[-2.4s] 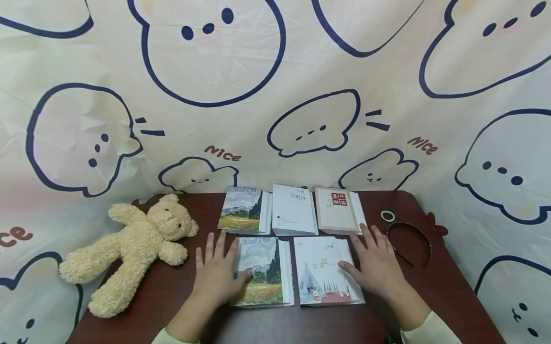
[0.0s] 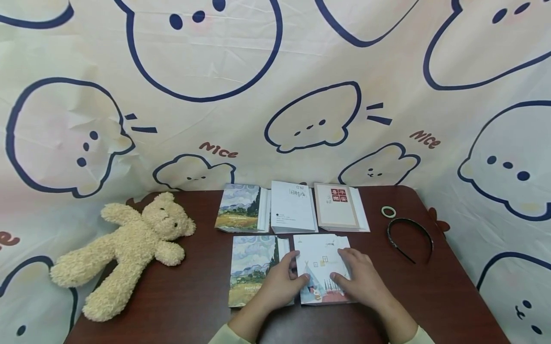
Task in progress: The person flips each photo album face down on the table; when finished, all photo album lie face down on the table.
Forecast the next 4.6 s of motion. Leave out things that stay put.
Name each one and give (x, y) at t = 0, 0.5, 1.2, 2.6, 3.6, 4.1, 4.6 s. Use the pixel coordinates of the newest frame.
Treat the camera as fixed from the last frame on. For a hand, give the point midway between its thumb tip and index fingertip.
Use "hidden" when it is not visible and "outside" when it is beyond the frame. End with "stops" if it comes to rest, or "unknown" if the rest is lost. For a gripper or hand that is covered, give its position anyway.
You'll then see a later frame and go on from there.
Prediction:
white photo album with pastel illustration and blue spine: (325, 268) (325, 268) (323, 265) (314, 261) (306, 259) stops
left hand: (299, 264) (297, 261) (290, 258) (291, 254) (291, 248) (293, 250) (297, 252)
right hand: (330, 262) (330, 262) (327, 260) (317, 259) (306, 257) (303, 258) (307, 253)

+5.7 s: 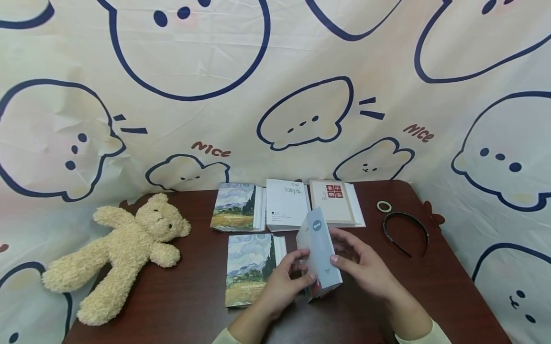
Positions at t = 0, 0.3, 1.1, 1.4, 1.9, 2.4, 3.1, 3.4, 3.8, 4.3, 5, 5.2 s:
white photo album with pastel illustration and blue spine: (319, 254) (321, 255) (329, 257) (333, 259) (335, 262) stops
left hand: (307, 262) (308, 266) (308, 273) (309, 273) (311, 273) (311, 274) (311, 274) (308, 273) (298, 271) (286, 265) (262, 260) (254, 260)
right hand: (323, 243) (328, 244) (344, 247) (351, 250) (354, 252) (355, 258) (353, 262) (346, 259) (332, 254) (311, 255) (290, 260) (286, 262)

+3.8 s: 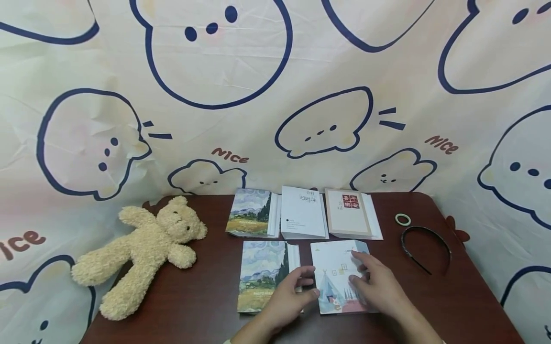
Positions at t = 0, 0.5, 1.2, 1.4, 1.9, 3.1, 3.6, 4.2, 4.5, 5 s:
wheat field painting photo album with green spine: (269, 276) (269, 276) (269, 276) (269, 276) (269, 276) (269, 276) (265, 277) (258, 278) (254, 278) (251, 277)
left hand: (311, 280) (299, 273) (275, 266) (267, 266) (254, 263) (242, 267) (236, 266) (229, 265) (226, 265) (224, 264)
right hand: (346, 265) (325, 264) (303, 268) (299, 270) (285, 275) (277, 278) (273, 279) (267, 279) (263, 280) (257, 280)

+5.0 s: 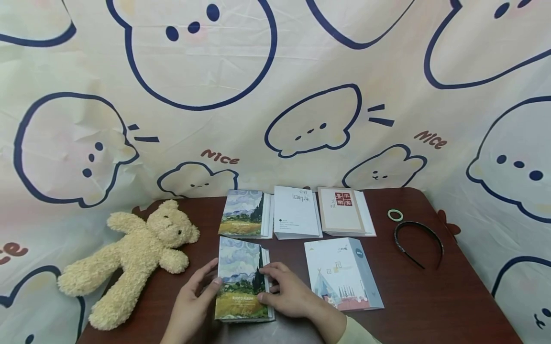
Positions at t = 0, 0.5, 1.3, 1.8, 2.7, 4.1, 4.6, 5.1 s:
wheat field painting photo album with green spine: (244, 279) (246, 278) (243, 278) (241, 279) (248, 279) (272, 279) (276, 280) (275, 282)
left hand: (216, 267) (216, 268) (219, 264) (224, 263) (235, 266) (253, 276) (255, 279) (254, 280)
right hand: (251, 282) (249, 282) (245, 283) (243, 284) (252, 274) (284, 266) (292, 270) (293, 274)

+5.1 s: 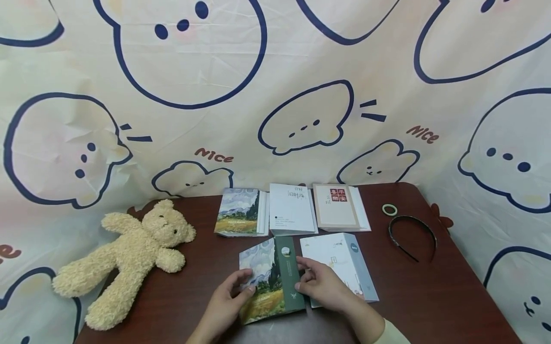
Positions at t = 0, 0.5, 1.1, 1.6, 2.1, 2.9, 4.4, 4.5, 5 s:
left hand: (250, 278) (244, 274) (240, 272) (239, 267) (234, 258) (217, 240) (216, 223) (216, 223) (211, 225)
right hand: (289, 270) (284, 273) (281, 276) (281, 276) (272, 264) (252, 240) (238, 230) stops

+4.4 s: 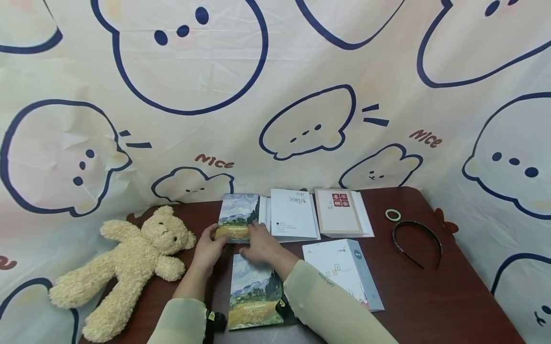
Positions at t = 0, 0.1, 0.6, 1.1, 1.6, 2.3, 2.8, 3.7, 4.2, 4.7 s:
wheat field painting photo album with green spine: (242, 218) (242, 218) (238, 220) (232, 220) (228, 218) (222, 216) (220, 214) (222, 213) (224, 212) (227, 211)
left hand: (217, 229) (216, 229) (211, 231) (205, 231) (202, 226) (199, 220) (204, 217) (207, 212) (208, 215) (215, 219)
right hand: (239, 236) (239, 236) (237, 236) (233, 235) (231, 233) (225, 233) (221, 233) (220, 228) (219, 222) (223, 215)

